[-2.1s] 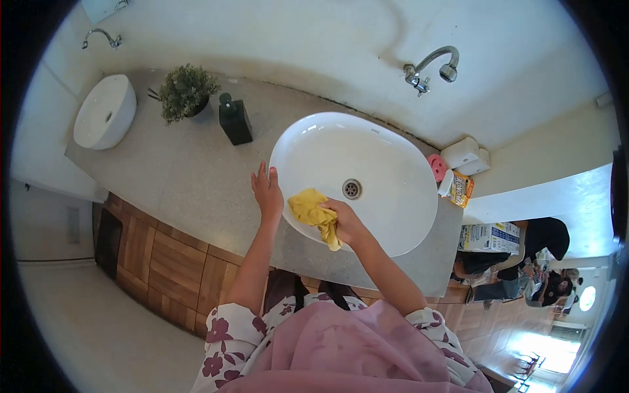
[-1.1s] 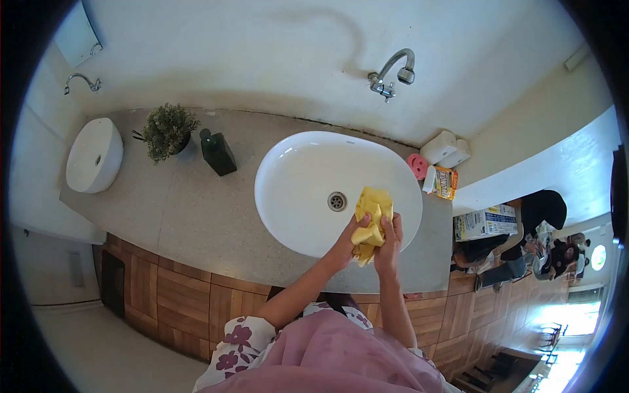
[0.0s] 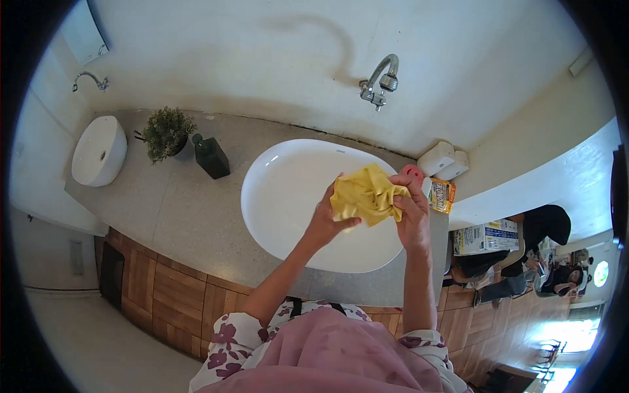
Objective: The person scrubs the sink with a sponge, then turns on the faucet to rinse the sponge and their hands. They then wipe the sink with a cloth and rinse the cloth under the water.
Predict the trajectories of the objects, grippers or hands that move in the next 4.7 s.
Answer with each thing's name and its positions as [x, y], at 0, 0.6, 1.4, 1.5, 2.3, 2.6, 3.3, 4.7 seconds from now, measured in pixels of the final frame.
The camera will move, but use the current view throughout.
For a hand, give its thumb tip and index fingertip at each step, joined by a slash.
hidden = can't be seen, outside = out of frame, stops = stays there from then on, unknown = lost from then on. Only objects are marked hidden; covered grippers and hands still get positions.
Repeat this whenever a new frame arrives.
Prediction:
yellow cloth: [368, 196] [345, 198] [320, 229] [320, 228] [320, 227] [320, 227] [336, 198] [355, 192]
left hand: [361, 218]/[351, 188] [343, 201]/[353, 183] [302, 240]/[315, 231] [303, 238]/[316, 230] [307, 238]/[320, 230] [308, 236]/[321, 229] [347, 171]/[341, 168] [365, 162]/[359, 167]
right hand: [393, 197]/[390, 179] [363, 209]/[371, 178] [376, 97]/[377, 94] [378, 99]/[378, 95] [377, 101]/[379, 92] [376, 102]/[379, 93] [359, 165]/[354, 164] [374, 182]/[375, 177]

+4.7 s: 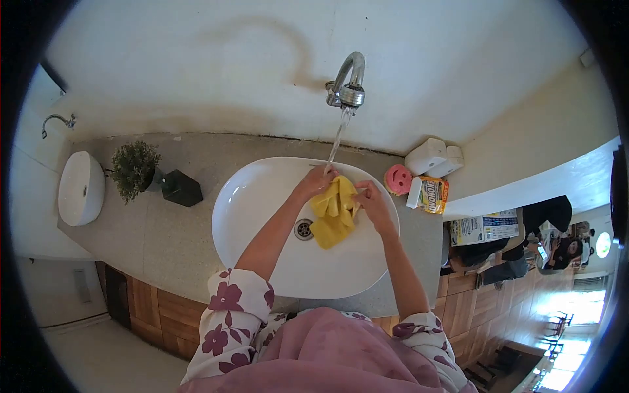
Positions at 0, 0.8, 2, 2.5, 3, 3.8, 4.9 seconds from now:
yellow cloth: [334, 209] [282, 215] [294, 217] [321, 213] [315, 208] [293, 235] [322, 220]
left hand: [342, 175]/[337, 180] [265, 203]/[261, 196] [279, 207]/[278, 198] [325, 187]/[327, 182] [303, 190]/[301, 187] [324, 241]/[318, 225] [323, 189]/[320, 190]
right hand: [354, 197]/[355, 190] [298, 208]/[289, 210] [321, 179]/[314, 181] [338, 189]/[339, 183] [341, 206]/[344, 203] [279, 180]/[272, 184] [341, 211]/[342, 206]

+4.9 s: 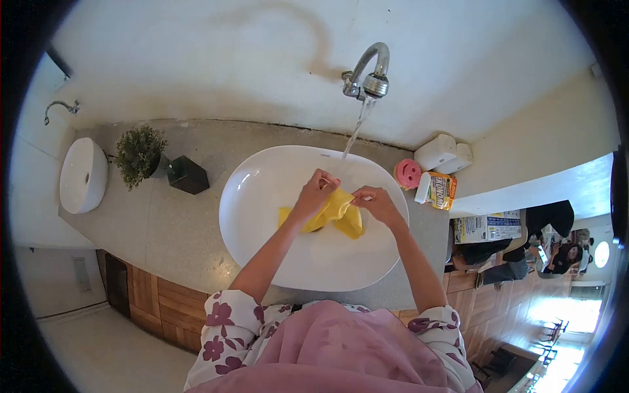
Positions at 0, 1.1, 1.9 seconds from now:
yellow cloth: [332, 211] [324, 201] [321, 219]
left hand: [335, 180]/[331, 180] [334, 174]/[332, 175] [307, 223]/[316, 219]
right hand: [352, 203]/[353, 198] [340, 186]/[337, 180] [331, 186]/[328, 185]

